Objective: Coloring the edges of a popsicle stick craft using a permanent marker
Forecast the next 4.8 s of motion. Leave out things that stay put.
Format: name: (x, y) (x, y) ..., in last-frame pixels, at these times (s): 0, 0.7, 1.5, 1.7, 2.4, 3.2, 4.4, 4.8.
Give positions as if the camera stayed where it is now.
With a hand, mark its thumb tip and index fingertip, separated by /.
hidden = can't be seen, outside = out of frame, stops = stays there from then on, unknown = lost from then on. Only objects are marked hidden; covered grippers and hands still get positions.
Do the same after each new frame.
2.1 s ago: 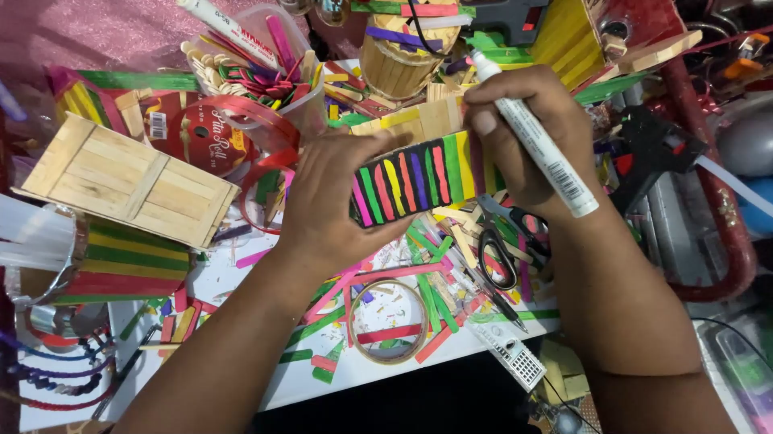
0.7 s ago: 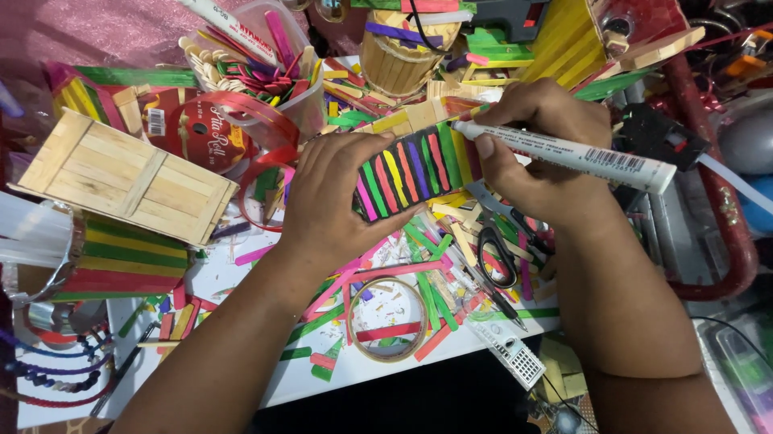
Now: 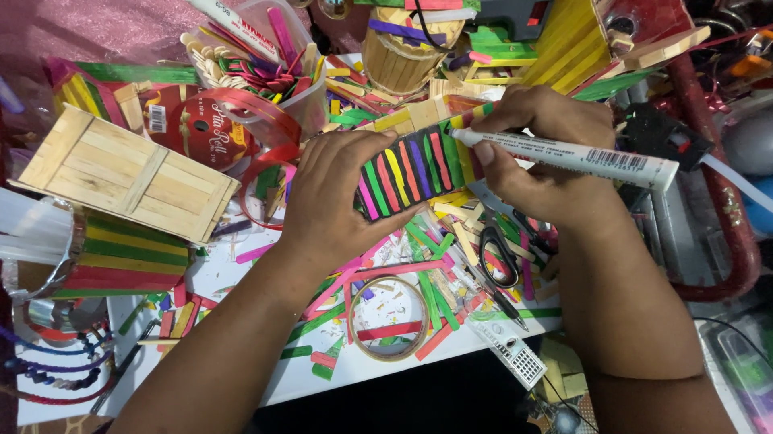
right hand: (477, 144)/(482, 129) (477, 150)/(478, 140) (483, 134)/(488, 124) (484, 130)/(492, 120) (482, 130)/(486, 120) (476, 137)/(483, 122) (482, 128)/(488, 117) (481, 136)/(485, 125)

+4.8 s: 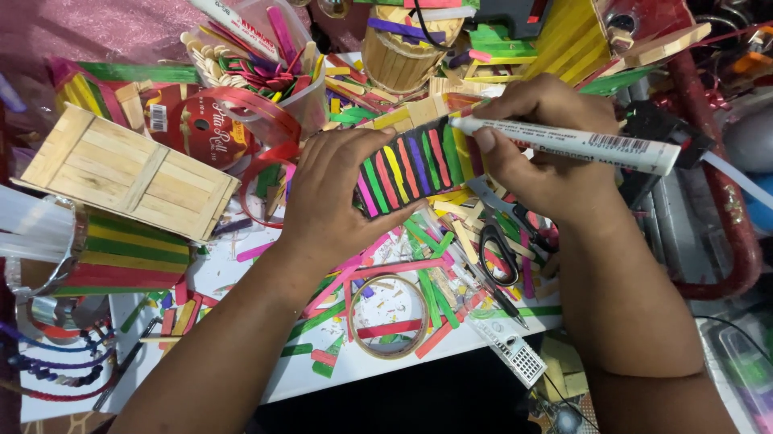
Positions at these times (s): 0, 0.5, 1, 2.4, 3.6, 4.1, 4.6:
white permanent marker with barcode: (564, 141) (566, 147) (573, 148) (560, 125) (560, 130) (559, 135) (556, 139)
right hand: (479, 133)/(484, 122) (474, 145)/(479, 129) (483, 146)/(482, 135) (473, 146)/(468, 125) (475, 157)/(467, 143) (475, 163)/(468, 150) (473, 175)/(466, 160)

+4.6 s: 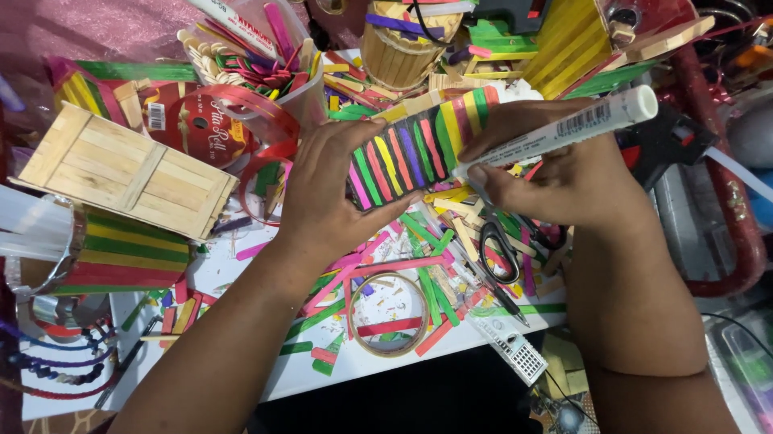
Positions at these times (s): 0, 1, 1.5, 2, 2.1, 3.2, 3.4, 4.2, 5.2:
white permanent marker with barcode: (556, 135) (561, 126) (558, 135) (554, 138) (553, 138) (559, 132) (562, 129) (577, 115) (566, 110)
right hand: (471, 172)/(465, 156) (473, 155)/(467, 141) (474, 168)/(466, 158) (470, 174)/(465, 161) (469, 175)/(465, 160) (478, 170)/(472, 156) (480, 165)/(474, 153) (481, 136)/(474, 124) (476, 120)/(478, 98)

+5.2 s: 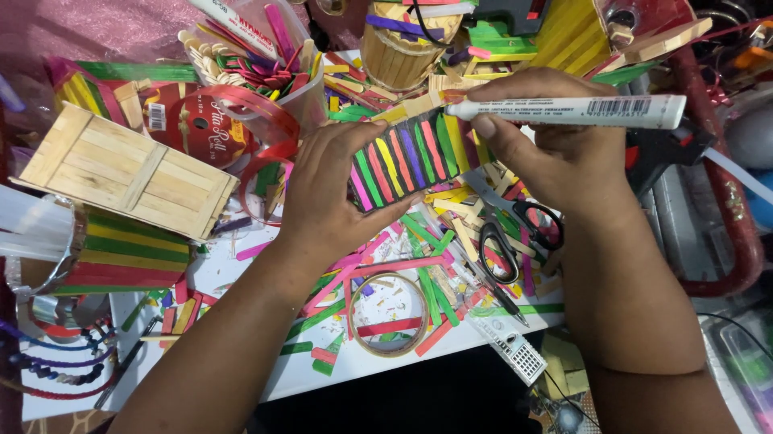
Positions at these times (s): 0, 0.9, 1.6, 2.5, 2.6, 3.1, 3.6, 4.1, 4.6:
right hand: (476, 120)/(477, 98) (480, 120)/(479, 101) (480, 120)/(480, 97) (481, 125)/(477, 105) (481, 126)/(479, 108) (481, 130)/(472, 118) (477, 135)/(473, 128) (479, 137)/(472, 128) (480, 143)/(476, 134)

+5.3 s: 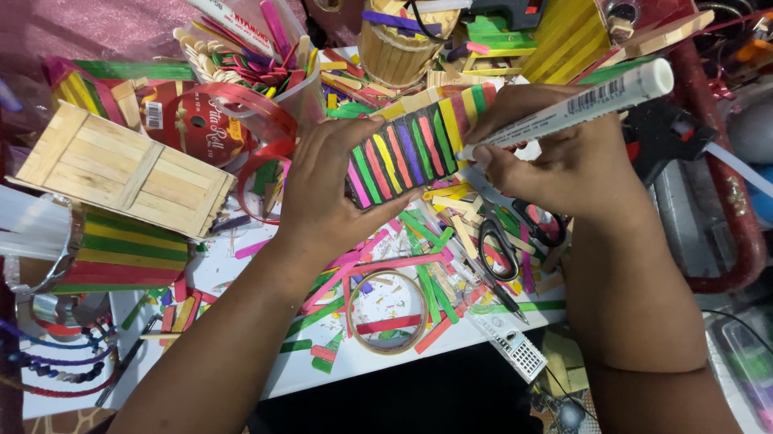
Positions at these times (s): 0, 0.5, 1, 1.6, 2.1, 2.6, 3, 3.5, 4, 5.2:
white permanent marker with barcode: (565, 113) (563, 117) (566, 115) (551, 129) (557, 123) (561, 119) (583, 101) (570, 101) (563, 105) (582, 96)
right hand: (477, 147)/(472, 144) (477, 151)/(474, 146) (479, 149)/(471, 144) (471, 167)/(463, 157) (474, 159)/(470, 153) (479, 151)/(474, 148) (483, 129)/(480, 122) (481, 107)/(482, 92) (475, 108)/(474, 92) (486, 111)/(488, 103)

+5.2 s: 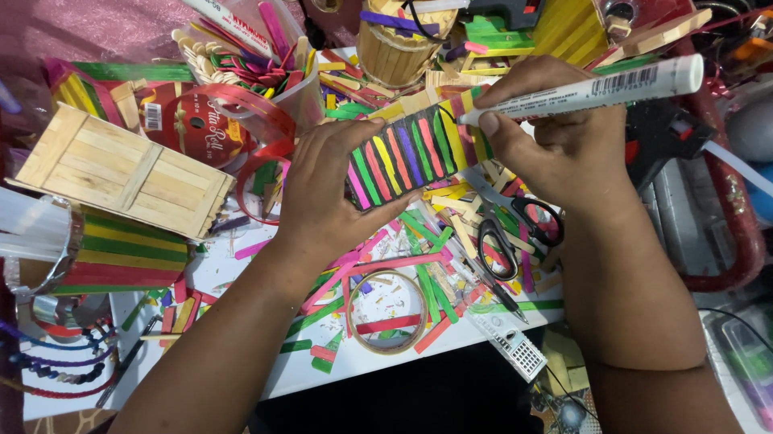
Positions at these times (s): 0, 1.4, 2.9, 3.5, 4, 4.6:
right hand: (483, 110)/(485, 102) (483, 98)/(484, 83) (486, 99)/(486, 92) (486, 102)/(488, 92) (486, 102)/(485, 92) (485, 97)/(484, 87)

